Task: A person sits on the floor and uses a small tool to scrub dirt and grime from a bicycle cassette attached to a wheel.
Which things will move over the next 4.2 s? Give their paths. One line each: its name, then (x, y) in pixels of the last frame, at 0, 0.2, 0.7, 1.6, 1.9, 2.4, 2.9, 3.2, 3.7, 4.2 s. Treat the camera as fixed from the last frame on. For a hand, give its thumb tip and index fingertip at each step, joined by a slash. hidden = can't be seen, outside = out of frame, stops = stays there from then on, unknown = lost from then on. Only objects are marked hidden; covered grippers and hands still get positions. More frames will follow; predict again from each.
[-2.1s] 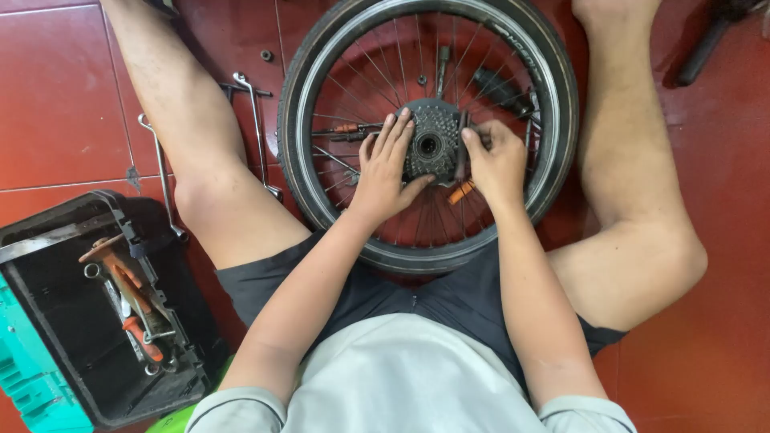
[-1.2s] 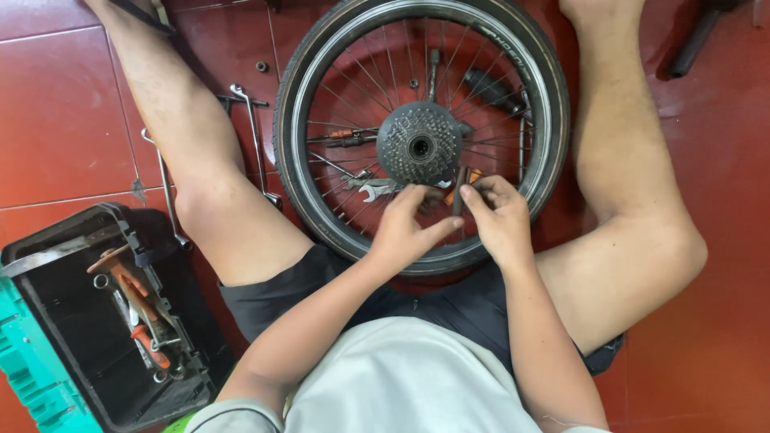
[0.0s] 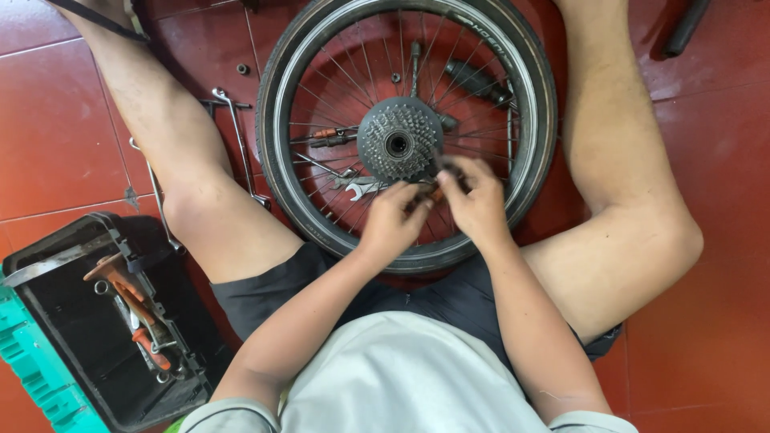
grimy metal bicycle cassette: (398, 142) (398, 142) (401, 145) (401, 147) (401, 147) (401, 147) (401, 147) (401, 147) (406, 156) (407, 155)
small dark folded scrubbing strip: (437, 176) (447, 142) (443, 134) (433, 119) (431, 109) (428, 112) (428, 124) (432, 131) (437, 159) (435, 153)
left hand: (429, 204)/(431, 191) (400, 179)/(382, 153) (409, 172)/(386, 121) (423, 115)/(414, 115) (407, 111)/(406, 105) (397, 104)/(406, 102) (390, 105)/(395, 114) (402, 108)/(409, 107) (401, 200)/(397, 132) (401, 192)/(397, 134)
right hand: (440, 173)/(444, 159) (445, 143)/(450, 130) (438, 143)/(442, 122) (425, 132)/(426, 104) (434, 124)/(427, 94) (435, 134)/(426, 96) (437, 147)/(430, 111) (433, 162)/(435, 118) (418, 187)/(432, 132) (435, 178)/(438, 130)

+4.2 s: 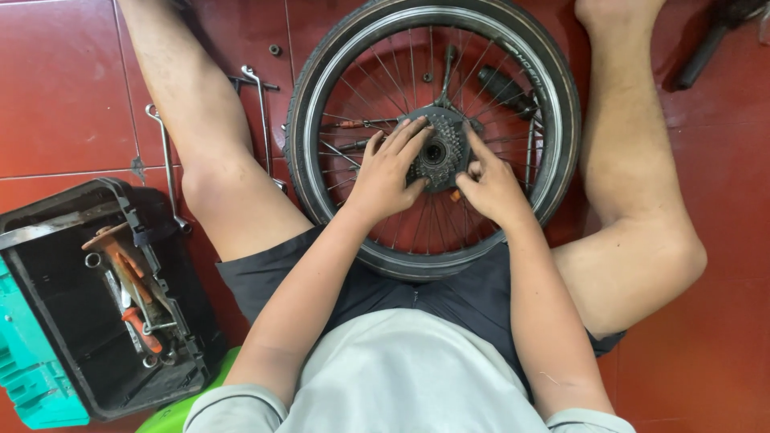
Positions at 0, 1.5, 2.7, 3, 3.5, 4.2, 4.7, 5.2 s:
left hand: (425, 187)/(430, 129) (437, 185)/(424, 129) (436, 187)/(439, 131) (452, 179)/(427, 132) (428, 189)/(445, 128) (423, 186)/(449, 129) (455, 181)/(423, 133) (425, 190)/(441, 132)
right hand: (463, 176)/(468, 130) (462, 178)/(468, 143) (450, 185)/(463, 133) (454, 186)/(463, 133) (447, 188)/(462, 131) (448, 188)/(463, 132) (456, 188)/(466, 132) (447, 188)/(462, 130)

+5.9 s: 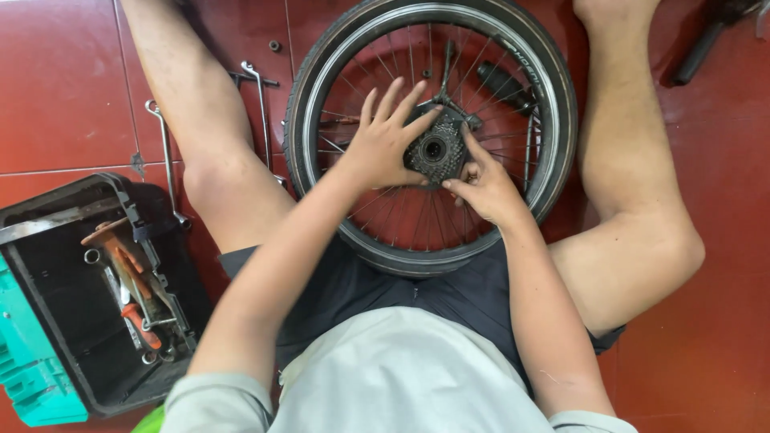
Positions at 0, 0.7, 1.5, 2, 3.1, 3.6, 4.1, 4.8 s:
left hand: (423, 186)/(440, 108) (455, 176)/(415, 122) (439, 185)/(424, 122) (433, 189)/(433, 115) (422, 184)/(440, 123) (436, 186)/(427, 119) (426, 186)/(426, 125) (422, 186)/(433, 125)

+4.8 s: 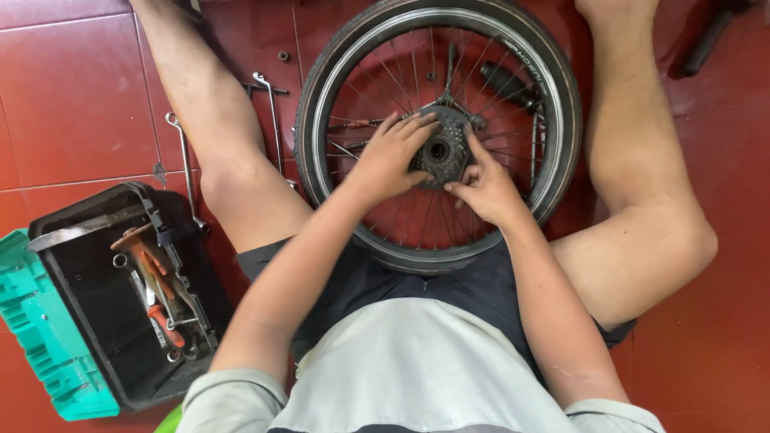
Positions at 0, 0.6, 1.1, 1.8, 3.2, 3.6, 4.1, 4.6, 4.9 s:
left hand: (429, 185)/(438, 125) (426, 177)/(442, 119) (441, 189)/(433, 113) (447, 186)/(430, 121) (447, 187)/(430, 113) (450, 176)/(430, 123) (432, 182)/(444, 115) (451, 179)/(427, 113) (438, 180)/(436, 111)

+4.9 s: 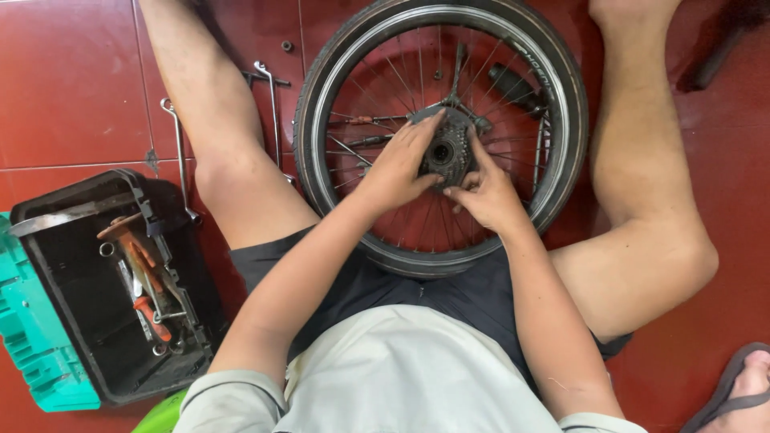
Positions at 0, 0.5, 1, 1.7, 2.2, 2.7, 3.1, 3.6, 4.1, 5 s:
small dark folded scrubbing strip: (467, 159) (476, 170) (458, 116) (455, 109) (446, 109) (447, 111) (448, 116) (462, 116) (461, 124) (467, 126)
left hand: (440, 183)/(443, 111) (443, 181)/(428, 125) (435, 128)/(432, 97) (422, 106)/(420, 101) (421, 115)/(427, 95) (422, 116)/(428, 98) (421, 126)/(425, 103) (415, 151)/(423, 119) (439, 182)/(435, 124) (439, 182)/(437, 123)
right hand: (447, 193)/(471, 129) (478, 197)/(509, 148) (491, 123)/(482, 106) (487, 118)/(476, 114) (474, 124)/(472, 112) (474, 127)/(474, 112) (474, 134)/(472, 118) (476, 141)/(477, 109) (473, 149)/(473, 125) (480, 153)/(479, 114)

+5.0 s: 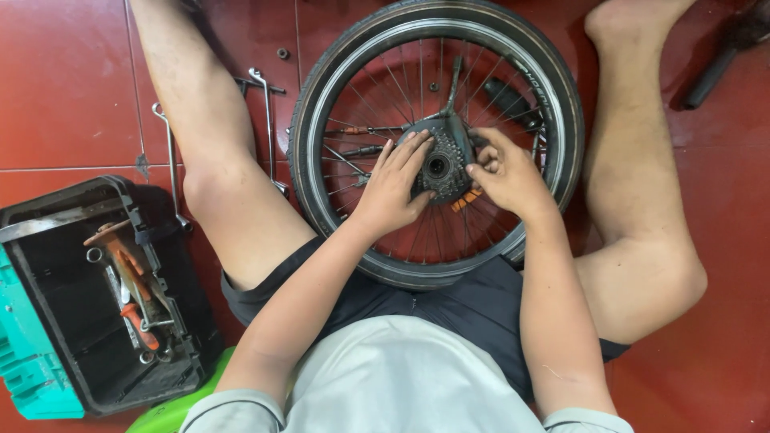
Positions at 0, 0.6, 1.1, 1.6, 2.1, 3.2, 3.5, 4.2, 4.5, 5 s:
small dark folded scrubbing strip: (462, 142) (466, 153) (470, 152) (465, 161) (465, 162) (463, 162) (464, 164) (466, 159) (466, 153) (464, 160)
right hand: (474, 170)/(474, 131) (468, 178)/(478, 141) (469, 180)/(474, 150) (463, 188)/(474, 145) (458, 188)/(477, 152) (456, 189)/(472, 150) (451, 190)/(476, 145) (462, 184)/(477, 147) (472, 176)/(476, 157) (466, 187)/(475, 164)

